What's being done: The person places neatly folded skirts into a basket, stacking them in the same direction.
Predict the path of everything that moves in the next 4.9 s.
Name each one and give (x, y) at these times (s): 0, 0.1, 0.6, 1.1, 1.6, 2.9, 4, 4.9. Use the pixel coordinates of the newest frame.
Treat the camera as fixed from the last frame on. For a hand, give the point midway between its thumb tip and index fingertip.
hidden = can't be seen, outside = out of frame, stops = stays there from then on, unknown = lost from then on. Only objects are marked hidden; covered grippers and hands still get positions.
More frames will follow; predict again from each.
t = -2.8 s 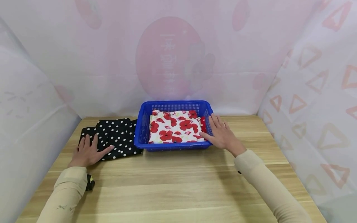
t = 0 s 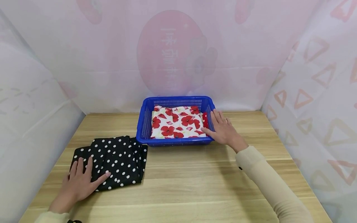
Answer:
folded black polka-dot skirt: (110, 162) (110, 163) (112, 170) (117, 177) (129, 180) (161, 178) stops
left hand: (95, 164) (95, 165) (96, 171) (101, 178) (114, 182) (148, 179) (126, 171) (129, 168)

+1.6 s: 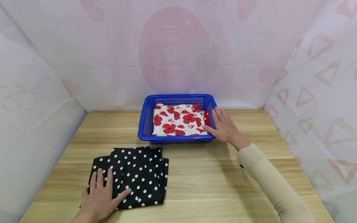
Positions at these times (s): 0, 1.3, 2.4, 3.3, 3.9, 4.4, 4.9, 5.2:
folded black polka-dot skirt: (131, 177) (163, 175) (163, 175) (163, 175) (164, 178) (167, 184) (172, 183) (173, 167)
left hand: (116, 179) (150, 176) (128, 167) (131, 165) (135, 169) (137, 175) (137, 173) (136, 156)

